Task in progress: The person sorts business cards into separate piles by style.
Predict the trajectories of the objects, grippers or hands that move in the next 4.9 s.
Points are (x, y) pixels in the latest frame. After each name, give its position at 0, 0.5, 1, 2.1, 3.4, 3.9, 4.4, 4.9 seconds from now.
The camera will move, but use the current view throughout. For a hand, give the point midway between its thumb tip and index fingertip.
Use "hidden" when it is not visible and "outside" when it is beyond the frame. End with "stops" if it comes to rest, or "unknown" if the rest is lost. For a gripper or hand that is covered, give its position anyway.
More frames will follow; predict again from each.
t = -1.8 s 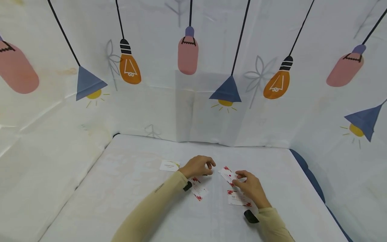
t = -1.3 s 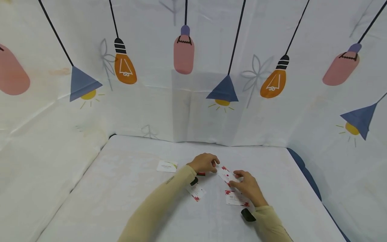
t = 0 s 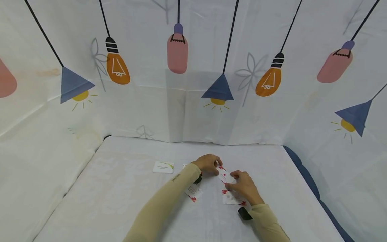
left hand: (221, 172) (219, 168) (216, 167) (214, 168) (194, 176) (189, 181) (189, 183) (187, 186)
right hand: (231, 183) (232, 178) (230, 171) (229, 170) (213, 179) (204, 188) (198, 190) (197, 194)

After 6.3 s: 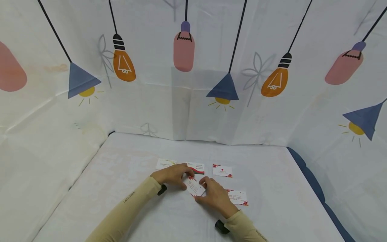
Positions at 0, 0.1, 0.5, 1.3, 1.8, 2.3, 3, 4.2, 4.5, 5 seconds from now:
white business card with red floral corners: (195, 187) (195, 187) (195, 186) (196, 185) (199, 181) (206, 175) (213, 171) (223, 169) stops
left hand: (189, 184) (189, 184) (189, 182) (190, 180) (193, 176) (200, 172) (208, 168) (219, 166) stops
right hand: (198, 195) (198, 194) (199, 193) (202, 188) (207, 182) (214, 176) (221, 171) (232, 169) stops

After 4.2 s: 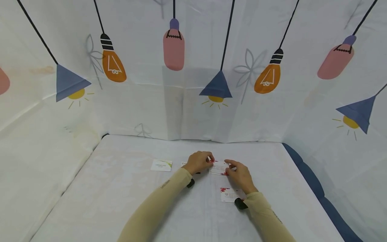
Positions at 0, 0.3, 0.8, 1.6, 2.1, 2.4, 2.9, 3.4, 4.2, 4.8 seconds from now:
left hand: (214, 164) (214, 165) (213, 167) (211, 166) (211, 168) (213, 171) (216, 180) (220, 189) (225, 197) (226, 198)
right hand: (227, 167) (227, 168) (227, 169) (228, 169) (228, 172) (228, 175) (232, 180) (236, 185) (239, 196) (238, 198)

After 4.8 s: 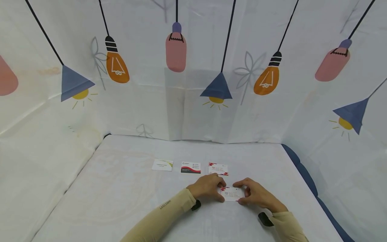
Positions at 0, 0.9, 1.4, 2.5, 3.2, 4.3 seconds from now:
white business card with red floral corners: (232, 194) (232, 193) (230, 191) (219, 176) (218, 168) (219, 169)
left hand: (226, 197) (226, 193) (225, 191) (215, 173) (214, 164) (213, 166)
right hand: (238, 196) (238, 195) (236, 192) (227, 177) (225, 167) (226, 169)

